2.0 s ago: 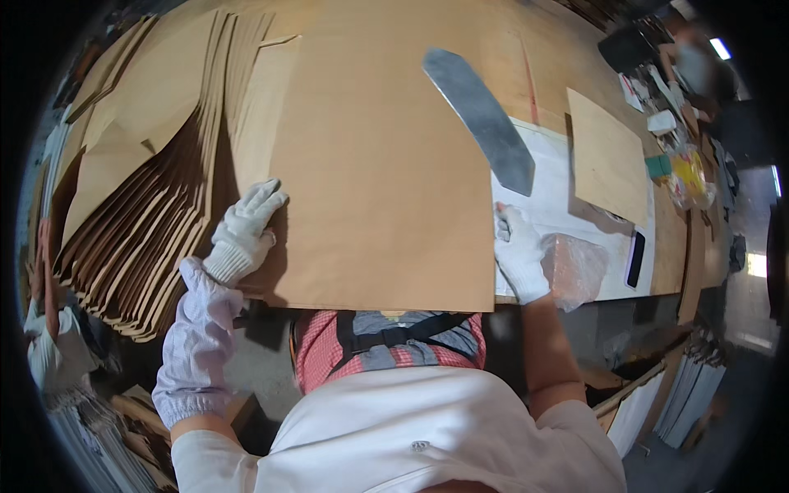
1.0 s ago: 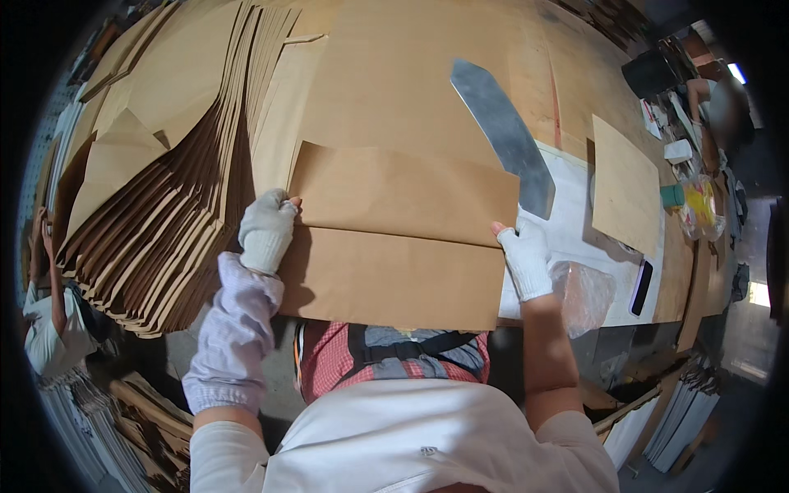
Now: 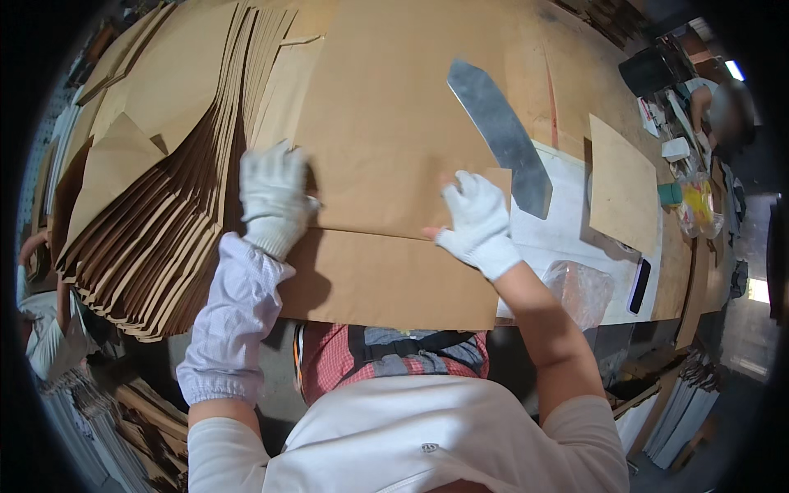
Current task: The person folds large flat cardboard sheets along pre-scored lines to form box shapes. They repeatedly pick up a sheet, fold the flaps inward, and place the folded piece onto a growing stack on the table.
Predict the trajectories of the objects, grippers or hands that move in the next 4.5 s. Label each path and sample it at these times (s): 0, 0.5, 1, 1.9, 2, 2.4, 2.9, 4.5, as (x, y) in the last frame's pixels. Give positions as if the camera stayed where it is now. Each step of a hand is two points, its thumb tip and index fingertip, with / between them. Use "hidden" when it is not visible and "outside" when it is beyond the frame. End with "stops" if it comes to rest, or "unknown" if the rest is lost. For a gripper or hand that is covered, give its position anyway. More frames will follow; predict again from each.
brown kraft paper sack: (401, 136) (401, 138) (403, 129) (406, 164) (404, 164) (406, 155) (401, 158) (366, 165)
left hand: (318, 183)/(305, 154) (339, 222)/(317, 164) (352, 234)/(343, 175) (370, 303)/(376, 280) (388, 296)/(394, 275) (424, 253)/(425, 230) (411, 202)/(419, 164) (286, 264)/(289, 253)
right hand: (433, 229)/(445, 186) (461, 233)/(485, 186) (441, 282)/(457, 235) (535, 261)/(493, 221) (541, 255)/(495, 218) (444, 257)/(462, 213) (442, 251)/(458, 211) (351, 269)/(342, 245)

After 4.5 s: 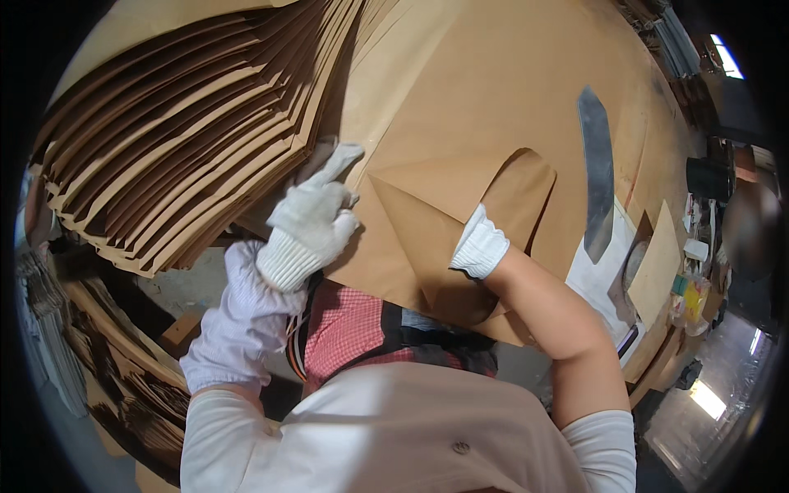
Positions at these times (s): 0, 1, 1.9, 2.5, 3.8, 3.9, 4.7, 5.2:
brown kraft paper sack: (481, 142) (500, 140) (509, 121) (509, 121) (530, 139) (525, 138) (516, 126) (525, 129)
pointed metal template plate: (598, 173) (598, 173) (466, 221) (460, 220) (482, 227) (479, 225) (476, 210) (619, 205)
left hand: (347, 210)/(350, 197) (412, 233)/(435, 170) (389, 245)/(396, 194) (392, 250)/(417, 213) (393, 238)/(416, 215) (397, 226)/(413, 212) (434, 180)/(447, 139) (452, 214)/(469, 176)
right hand: (414, 240)/(407, 208) (519, 169)/(531, 150) (531, 230)/(535, 227) (527, 223)/(531, 222) (524, 263)/(518, 250) (518, 274)/(512, 263) (514, 227)/(535, 214) (495, 254)/(521, 220)

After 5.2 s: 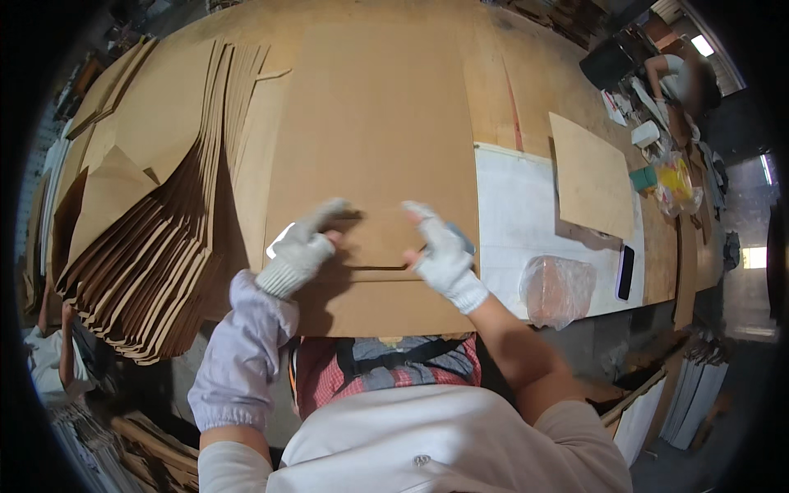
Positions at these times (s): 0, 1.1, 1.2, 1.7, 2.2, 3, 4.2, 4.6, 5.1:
brown kraft paper sack: (375, 154) (109, 117) (87, 152) (155, 132) stops
brown kraft paper sack: hidden (315, 118) (315, 118) (315, 118) (376, 186) (376, 181) (366, 154) (372, 152) (373, 153)
right hand: (400, 263)/(409, 224) (223, 120)/(224, 85) (172, 139)/(167, 117) (294, 275)/(285, 245) (472, 250)/(481, 236) (467, 263)/(467, 256) (423, 241)/(430, 197) (370, 240)/(375, 203) (446, 245)/(459, 209)

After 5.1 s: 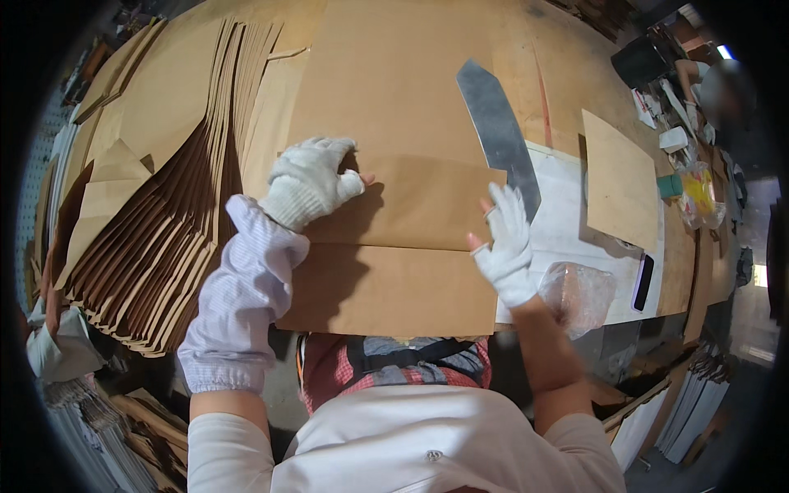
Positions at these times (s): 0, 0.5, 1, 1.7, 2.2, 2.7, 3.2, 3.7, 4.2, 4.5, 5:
brown kraft paper sack: (394, 142) (394, 140) (396, 156) (394, 160) (401, 162) (390, 160) (392, 160) (393, 145) stops
pointed metal template plate: (501, 136) (501, 136) (501, 136) (501, 136) (501, 136) (501, 136) (500, 139) (432, 164) (369, 248) (371, 246) (398, 246)
left hand: (362, 185)/(347, 145) (349, 230)/(337, 181) (348, 225)/(348, 200) (423, 252)/(432, 231) (396, 223)/(398, 188) (334, 265)/(319, 210) (353, 270)/(337, 210) (375, 251)/(356, 202) (333, 293)/(331, 257) (331, 291)/(332, 255) (319, 294)/(332, 257)
right hand: (468, 244)/(483, 207) (397, 261)/(400, 212) (532, 299)/(502, 247) (446, 262)/(460, 214) (444, 261)/(459, 221) (410, 233)/(431, 187) (480, 176)/(503, 157) (505, 180)/(508, 172) (437, 214)/(447, 212) (439, 216)/(445, 212) (393, 271)/(398, 225)

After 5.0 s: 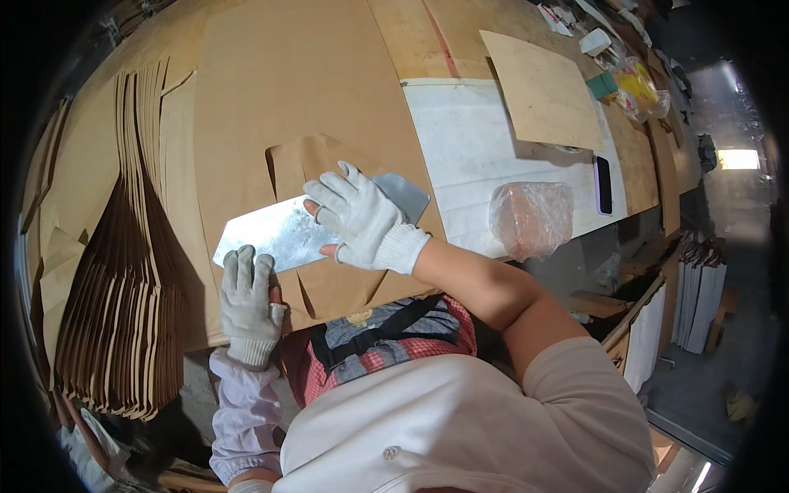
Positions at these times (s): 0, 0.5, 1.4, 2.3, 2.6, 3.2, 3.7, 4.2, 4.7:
brown kraft paper sack: (302, 142) (293, 125) (296, 130) (293, 134) (285, 136) (288, 129) (115, 163) (79, 231) (76, 191)
brown kraft paper sack: hidden hidden hidden hidden hidden hidden (278, 206) (278, 206) (296, 157)
pointed metal template plate: (320, 224) (307, 222) (309, 220) (369, 99) (361, 93) stops
left hand: (267, 300)/(264, 259) (270, 278)/(269, 255) (278, 243)/(278, 206) (233, 259)/(227, 242) (228, 260)/(221, 244) (218, 253)/(217, 244) unknown
right hand: (326, 251)/(314, 203) (374, 221)/(356, 217) (355, 217)/(357, 194) (391, 108)/(399, 86) (240, 221)/(244, 217) (413, 174)/(414, 155) (252, 162)/(261, 144) (137, 269)/(137, 265) (415, 205)/(429, 171)

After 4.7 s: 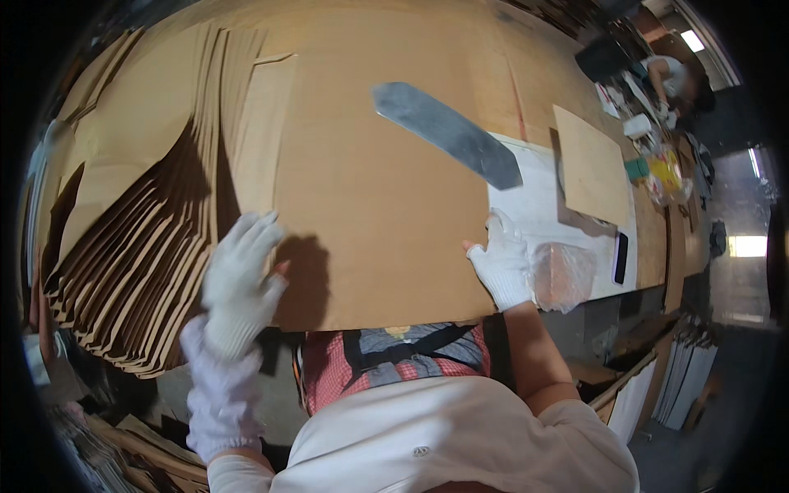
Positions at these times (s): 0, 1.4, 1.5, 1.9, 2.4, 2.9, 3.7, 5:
brown kraft paper sack: (380, 173) (379, 143) (382, 139) (375, 136) (385, 142) (385, 149) (399, 145) (395, 169)
left hand: (261, 262)/(259, 223) (282, 222)/(273, 231) (282, 219)/(273, 227) (285, 215)/(276, 229) (328, 217)/(328, 174) (340, 231)/(320, 171) (326, 175)/(316, 169) (395, 199)/(397, 161)
right hand: (469, 246)/(488, 220) (479, 222)/(486, 226) (480, 221)/(486, 225) (484, 224)/(496, 211) (409, 230)/(413, 187) (452, 226)/(472, 181) (392, 290)/(391, 276) (427, 248)/(441, 210)

